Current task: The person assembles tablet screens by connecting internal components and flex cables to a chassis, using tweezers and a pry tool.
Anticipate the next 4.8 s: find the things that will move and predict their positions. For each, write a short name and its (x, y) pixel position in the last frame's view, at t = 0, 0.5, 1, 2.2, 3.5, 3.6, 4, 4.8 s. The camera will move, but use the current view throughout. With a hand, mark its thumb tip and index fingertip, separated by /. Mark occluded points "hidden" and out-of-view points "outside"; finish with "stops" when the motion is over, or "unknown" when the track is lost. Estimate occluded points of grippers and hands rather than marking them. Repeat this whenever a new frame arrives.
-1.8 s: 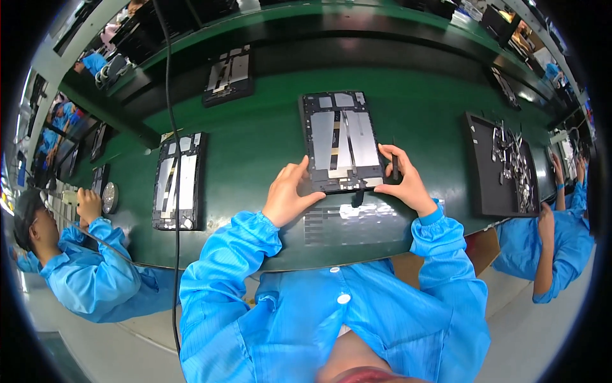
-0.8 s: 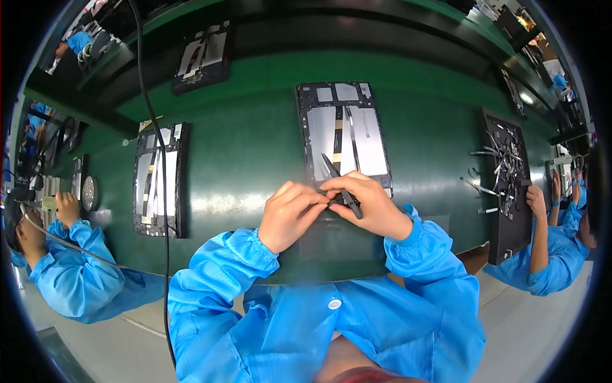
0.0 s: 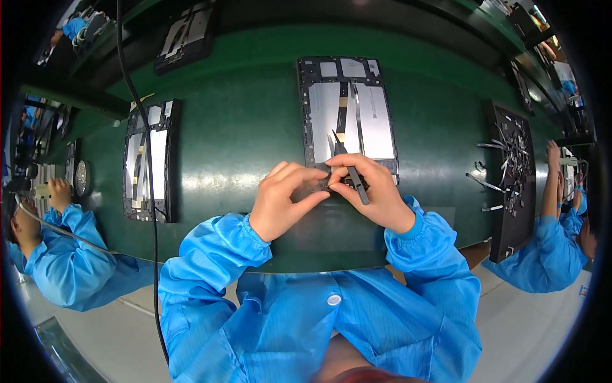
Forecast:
black tweezers: (351, 169) (348, 171) (347, 170) (374, 190) (383, 187) (382, 188) (368, 200) (359, 203)
left hand: (320, 193)/(319, 181) (317, 193)/(318, 185) (308, 196)/(317, 186) (303, 204)/(324, 186) (300, 204)/(321, 188) (299, 207)/(319, 188) (300, 205)/(316, 190) (307, 239)/(326, 226)
right hand: (335, 184)/(331, 161) (334, 187)/(327, 164) (335, 186)/(327, 162) (367, 189)/(353, 177) (369, 185)/(362, 180) (369, 188)/(360, 179) (351, 205)/(342, 188) (349, 207)/(346, 202)

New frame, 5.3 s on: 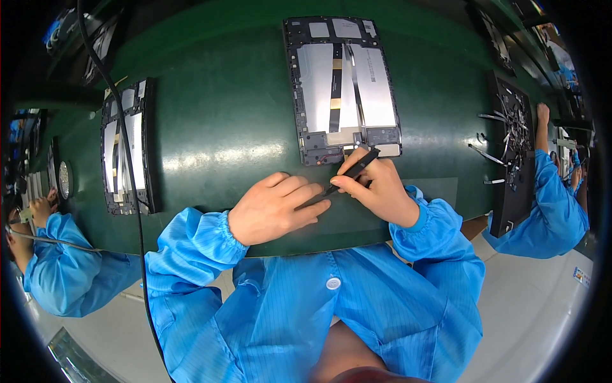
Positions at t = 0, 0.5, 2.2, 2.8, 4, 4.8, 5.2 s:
open tablet chassis: (342, 86) (342, 86) (342, 86) (342, 86) (342, 86) (340, 45) outside
black tweezers: (352, 172) (376, 153) (342, 119) (374, 124) (373, 123) (431, 113) (388, 107)
left hand: (304, 219)/(324, 203) (306, 216)/(325, 201) (292, 184)/(312, 166) (291, 185)/(316, 162) (290, 181)/(322, 160) (330, 112)/(342, 86) (308, 20)/outside
right hand: (332, 183)/(341, 178) (361, 152)/(362, 153) (327, 119)/(329, 122) (357, 128)/(362, 125) (352, 128)/(359, 128) (429, 106)/(415, 92) (376, 96)/(368, 83)

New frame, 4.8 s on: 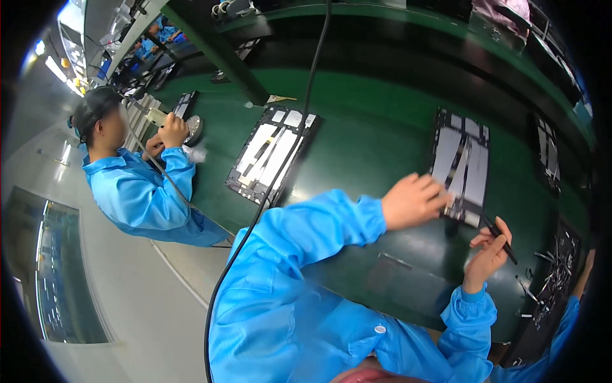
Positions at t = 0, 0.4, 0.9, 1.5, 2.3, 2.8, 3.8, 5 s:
open tablet chassis: (459, 167) (457, 97) (461, 105) stops
open tablet chassis: (273, 155) (273, 155) (282, 149) (342, 160) (461, 213) (472, 215) (491, 222) (491, 222)
black tweezers: (498, 238) (471, 224) (468, 230) (472, 235) (485, 269) (498, 269) (476, 271) (470, 265)
left hand: (432, 212)/(448, 196) (443, 130)/(452, 111) (264, 142)/(255, 129) (309, 166)/(304, 143) (411, 256)/(423, 198) (425, 260)/(438, 213) (447, 278)/(459, 266) (441, 267)/(451, 262)
right hand: (499, 232)/(494, 219) (467, 213)/(465, 201) (459, 221)/(461, 205) (462, 228)/(469, 209) (457, 283)/(492, 240) (473, 283)/(498, 248) (459, 270)/(467, 252) (455, 269)/(466, 249)

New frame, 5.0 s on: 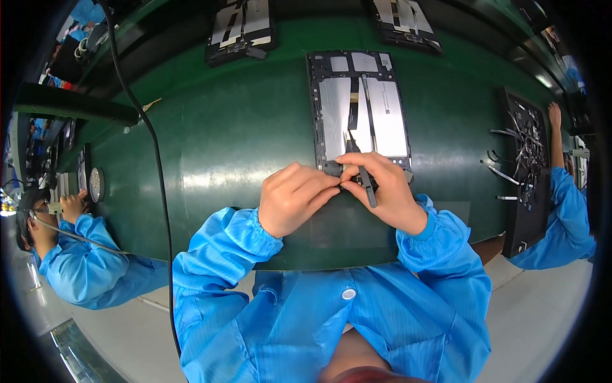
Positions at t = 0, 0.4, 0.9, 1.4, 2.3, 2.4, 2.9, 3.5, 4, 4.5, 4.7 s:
black tweezers: (361, 172) (360, 171) (361, 170) (358, 168) (360, 171) (359, 170) (391, 185) (377, 195) (388, 189) (381, 192) (375, 194)
left hand: (328, 190)/(331, 180) (330, 193)/(329, 187) (328, 189)/(327, 181) (328, 189)/(327, 182) (306, 204)/(328, 188) (306, 204)/(328, 188) (315, 200)/(331, 187) (312, 201)/(332, 187) stops
right hand: (348, 185)/(342, 158) (346, 189)/(339, 161) (345, 187)/(338, 160) (345, 184)/(337, 156) (346, 185)/(337, 158) (345, 185)/(337, 157) (370, 191)/(360, 165) (361, 197)/(351, 181) (368, 191)/(360, 180) (365, 190)/(353, 179) (361, 193)/(350, 181)

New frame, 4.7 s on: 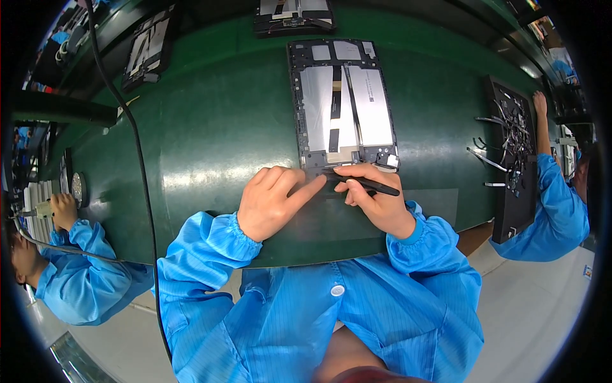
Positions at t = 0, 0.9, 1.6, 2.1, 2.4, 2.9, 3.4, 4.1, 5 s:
black tweezers: (364, 183) (384, 162) (377, 151) (380, 174) (370, 189) (381, 182) (362, 194) (382, 196) (354, 191)
left hand: (296, 195)/(321, 179) (296, 194)/(321, 179) (295, 194)/(320, 179) (298, 193)/(320, 178) (300, 193)/(318, 178) (298, 193)/(318, 178) (292, 198)/(315, 183) (299, 224)/(312, 208) (306, 239)/(321, 220)
right hand: (350, 182)/(338, 170) (369, 168)/(356, 160) (359, 160)/(357, 155) (359, 177)/(356, 166) (356, 195)/(345, 173) (360, 184)/(353, 174) (346, 191)/(338, 181) (375, 194)/(360, 192) (337, 197)/(347, 188)

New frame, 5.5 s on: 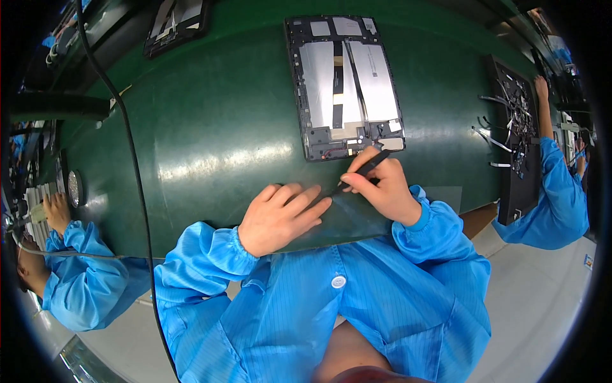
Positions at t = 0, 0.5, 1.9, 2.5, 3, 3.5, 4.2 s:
black tweezers: (363, 170) (358, 113) (349, 115) (376, 120) (379, 122) (377, 119) (383, 115)
left hand: (311, 222)/(326, 201) (302, 183)/(317, 170) (298, 185)/(321, 164) (298, 185)/(323, 162) (300, 182)/(329, 162) (300, 177)/(329, 156) (304, 174)/(326, 153)
right hand: (347, 174)/(353, 170) (344, 113)/(347, 114) (332, 116)/(339, 118) (362, 120)/(367, 118) (361, 126)/(368, 125) (359, 121)/(366, 123) (372, 111)/(376, 113)

